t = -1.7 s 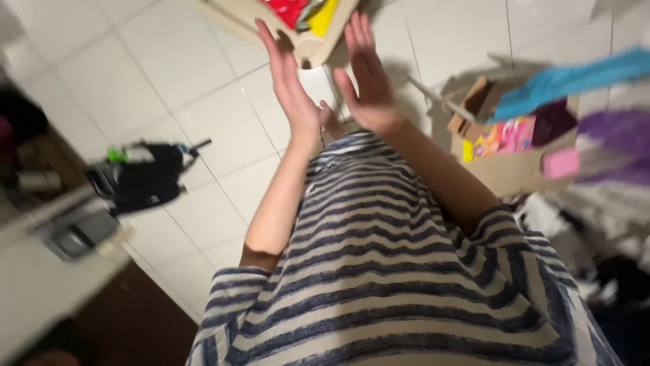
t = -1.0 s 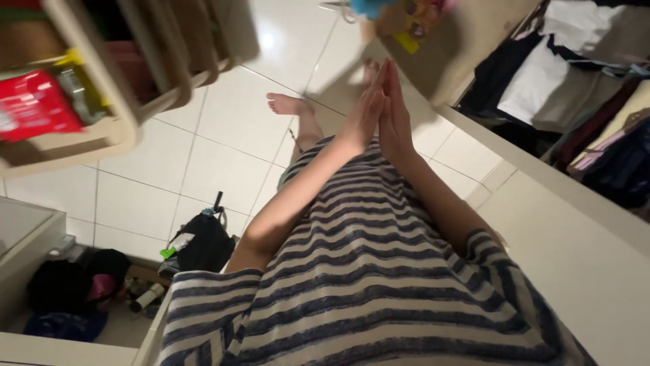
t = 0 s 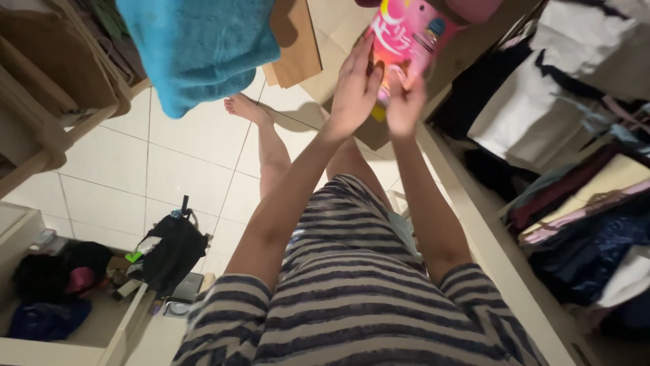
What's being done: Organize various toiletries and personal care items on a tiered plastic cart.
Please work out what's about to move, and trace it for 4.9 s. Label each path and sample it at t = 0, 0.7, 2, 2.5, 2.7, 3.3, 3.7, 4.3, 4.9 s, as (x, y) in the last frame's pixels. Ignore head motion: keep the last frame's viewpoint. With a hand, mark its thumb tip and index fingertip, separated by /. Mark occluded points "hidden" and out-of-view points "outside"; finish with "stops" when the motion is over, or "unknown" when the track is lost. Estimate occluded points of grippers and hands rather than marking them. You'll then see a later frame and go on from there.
pink and yellow sheet packet: (403, 46) (191, 218) outside outside outside outside stops
left hand: (377, 69)/(368, 35) (185, 233)/(180, 219) outside outside outside outside outside (269, 239)/(266, 185) outside
right hand: (394, 74)/(400, 64) (221, 220)/(212, 203) outside outside outside outside outside (300, 135)/(276, 121) unknown

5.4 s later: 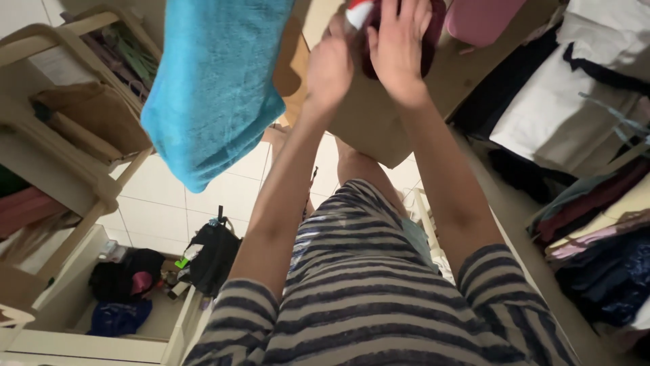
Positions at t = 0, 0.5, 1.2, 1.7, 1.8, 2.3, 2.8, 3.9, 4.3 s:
small white and red packet: (357, 15) (321, 186) outside outside outside hidden hidden hidden hidden
left hand: (346, 41)/(336, 18) (312, 215)/(305, 195) outside outside outside outside outside outside (210, 276)/(218, 227)
right hand: (374, 30)/outside (321, 168)/(319, 151) outside outside outside outside outside (1, 365)/outside (244, 237)/(239, 207)

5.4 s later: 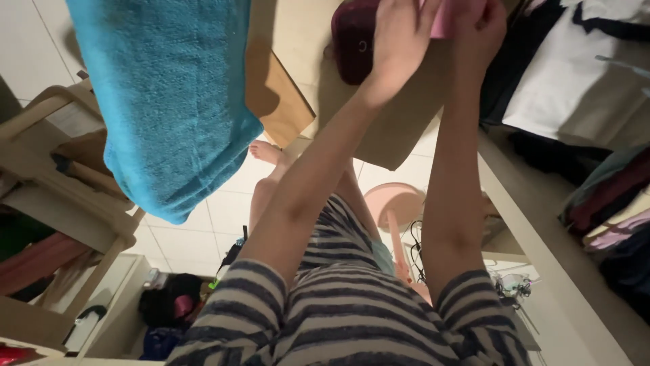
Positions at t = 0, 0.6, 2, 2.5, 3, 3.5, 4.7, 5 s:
small pink zip pouch: (452, 15) (376, 60) outside outside outside outside outside outside
maroon zip pouch: (357, 41) (369, 35) outside outside outside outside outside (205, 344)
right hand: (465, 3)/outside (387, 57)/(415, 42) outside outside outside outside outside outside/(204, 361)

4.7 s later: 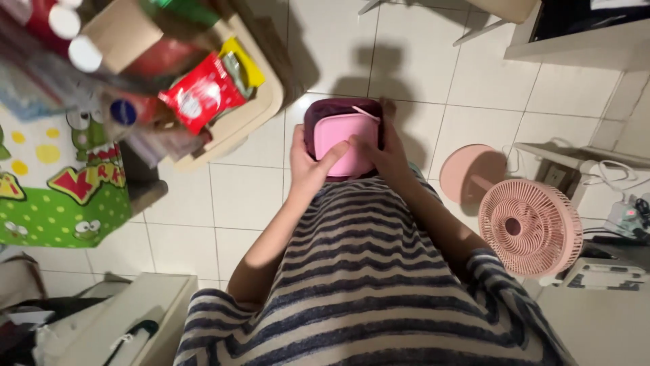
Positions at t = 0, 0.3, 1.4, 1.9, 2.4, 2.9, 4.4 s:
small pink zip pouch: (345, 144) (431, 86) outside outside stops
maroon zip pouch: (343, 130) (429, 73) outside outside stops
left hand: (346, 143)/(325, 128) (435, 76)/(410, 57) outside outside (364, 126)/(344, 112) (323, 226)/(307, 212) (140, 247)/(145, 226)
right hand: (360, 136)/(378, 103) (446, 81)/(447, 57) outside (435, 13)/(420, 9) (372, 118)/(348, 105) (329, 222)/(312, 210) (133, 250)/(138, 228)

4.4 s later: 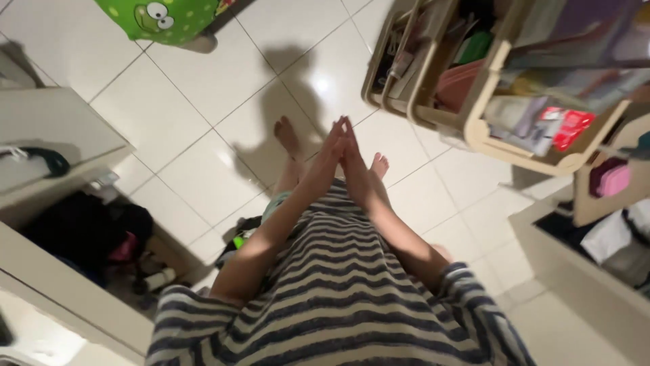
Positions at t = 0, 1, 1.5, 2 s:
left hand: (343, 138)/(341, 117) (376, 75)/(401, 68) (432, 21)/(449, 14) (439, 4)/(453, 8)
right hand: (351, 139)/(346, 116) (398, 93)/(402, 77) (428, 30)/(447, 21) (427, 15)/(447, 22)

